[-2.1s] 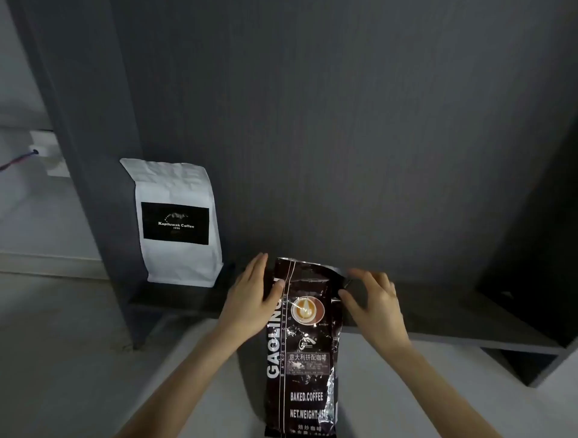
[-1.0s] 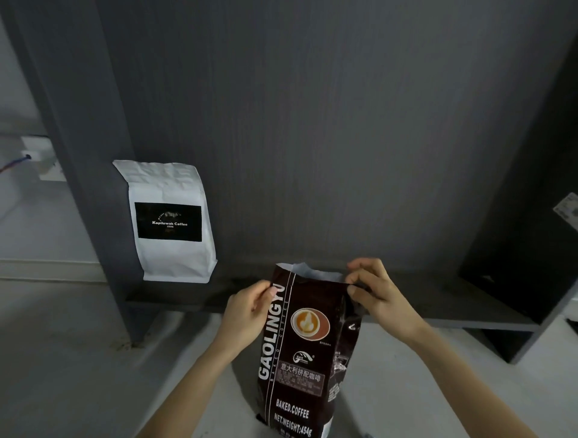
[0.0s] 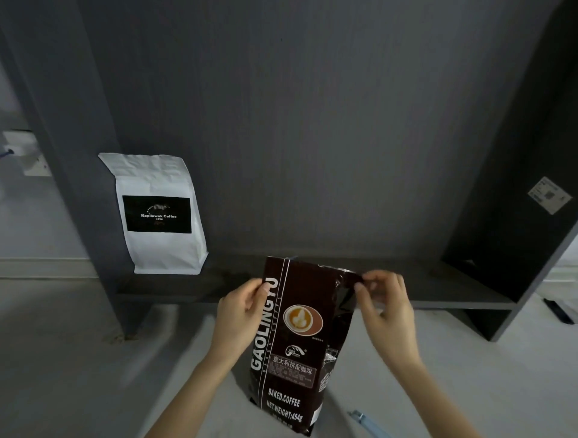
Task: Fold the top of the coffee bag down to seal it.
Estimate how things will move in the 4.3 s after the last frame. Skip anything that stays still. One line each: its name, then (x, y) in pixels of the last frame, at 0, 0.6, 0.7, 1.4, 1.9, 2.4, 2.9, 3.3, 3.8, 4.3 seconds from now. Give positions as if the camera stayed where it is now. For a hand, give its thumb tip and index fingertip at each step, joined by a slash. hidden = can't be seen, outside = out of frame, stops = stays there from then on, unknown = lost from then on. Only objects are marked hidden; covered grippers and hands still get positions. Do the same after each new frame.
dark brown coffee bag: (298, 345) (292, 355) (292, 357) (296, 358) (299, 360) (298, 360) (296, 377) (295, 380) (294, 379) (294, 374)
left hand: (268, 284)/(275, 292) (259, 300)/(264, 307) (260, 300)/(262, 303) (268, 303)/(272, 308) (273, 307)/(274, 309) (277, 314)/(279, 306) (268, 329)/(280, 319) (255, 328)/(271, 332) (268, 338)/(270, 312) (268, 330)/(277, 328)
right hand: (356, 287)/(362, 276) (320, 309)/(323, 311) (321, 314)/(323, 317) (331, 303)/(335, 291) (335, 297)/(336, 304) (333, 325)/(339, 322) (337, 327)/(335, 326) (338, 330)/(325, 338) (323, 333)/(322, 312) (321, 330)/(323, 344)

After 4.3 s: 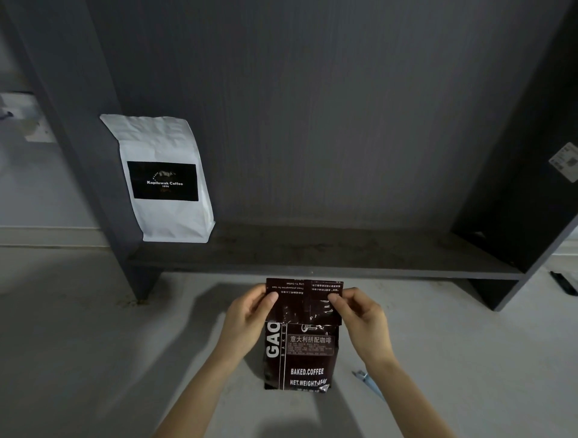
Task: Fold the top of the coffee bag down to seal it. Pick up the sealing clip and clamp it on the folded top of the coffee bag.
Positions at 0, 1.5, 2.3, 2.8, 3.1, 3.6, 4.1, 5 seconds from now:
dark brown coffee bag: (302, 336) (295, 302) (294, 296) stops
light blue sealing clip: (374, 386) (374, 386) (374, 386) (374, 386) (452, 437) (431, 393) (341, 359) (319, 333)
left hand: (276, 294)/(286, 292) (280, 271)/(276, 268) (281, 270)/(258, 252) (357, 346)/(359, 329) (376, 384)/(380, 364) (351, 344)/(355, 334) (298, 290)/(307, 291) (267, 271)/(278, 270)
right hand: (328, 295)/(331, 307) (316, 269)/(317, 267) (340, 260)/(337, 255) (377, 359)/(377, 345) (388, 397)/(389, 383) (377, 359)/(371, 345) (322, 316)/(322, 305) (321, 314)/(325, 311)

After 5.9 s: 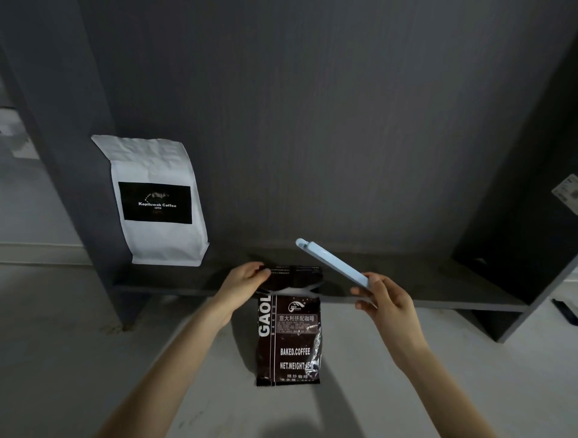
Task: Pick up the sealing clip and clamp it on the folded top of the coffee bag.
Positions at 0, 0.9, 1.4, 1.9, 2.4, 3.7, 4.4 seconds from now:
dark brown coffee bag: (289, 327) (296, 345) (295, 349) stops
light blue sealing clip: (337, 264) (314, 308) (304, 313) (302, 319) stops
left hand: (270, 271)/(267, 262) (275, 312)/(275, 297) (275, 319)/(275, 305) (275, 320)/(273, 310) (275, 322)/(276, 307) (269, 318)/(276, 314) (270, 319)/(275, 315)
right hand: (370, 276)/(355, 277) (351, 311)/(343, 314) (329, 314)/(330, 307) (328, 321)/(329, 312) (326, 317)/(326, 313) (328, 315)/(327, 317) (330, 316)/(327, 319)

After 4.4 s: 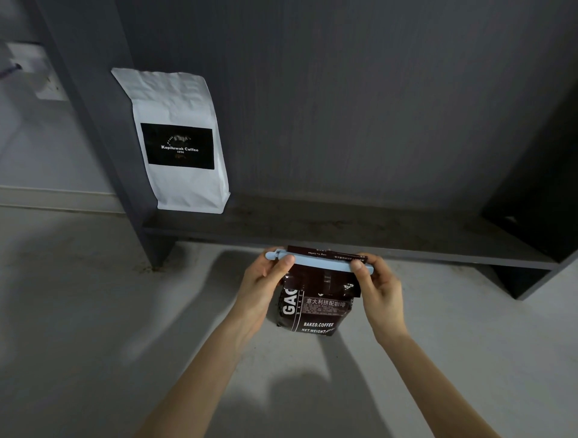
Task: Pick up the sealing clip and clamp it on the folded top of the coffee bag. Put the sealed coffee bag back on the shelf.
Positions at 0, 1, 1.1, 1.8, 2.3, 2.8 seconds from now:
dark brown coffee bag: (317, 294) (317, 291) (314, 285) (269, 169) (266, 170) (265, 170)
light blue sealing clip: (321, 263) (320, 258) (314, 250) (269, 129) (262, 130) (261, 126)
left hand: (293, 259)/(298, 256) (295, 268)/(298, 262) (290, 261)/(293, 257) (247, 139)/(242, 125) (249, 173)/(247, 164) (247, 177)/(250, 173)
right hand: (352, 260)/(350, 261) (344, 274)/(344, 265) (341, 266)/(340, 264) (297, 143)/(298, 143) (286, 159)/(294, 153) (272, 185)/(287, 167)

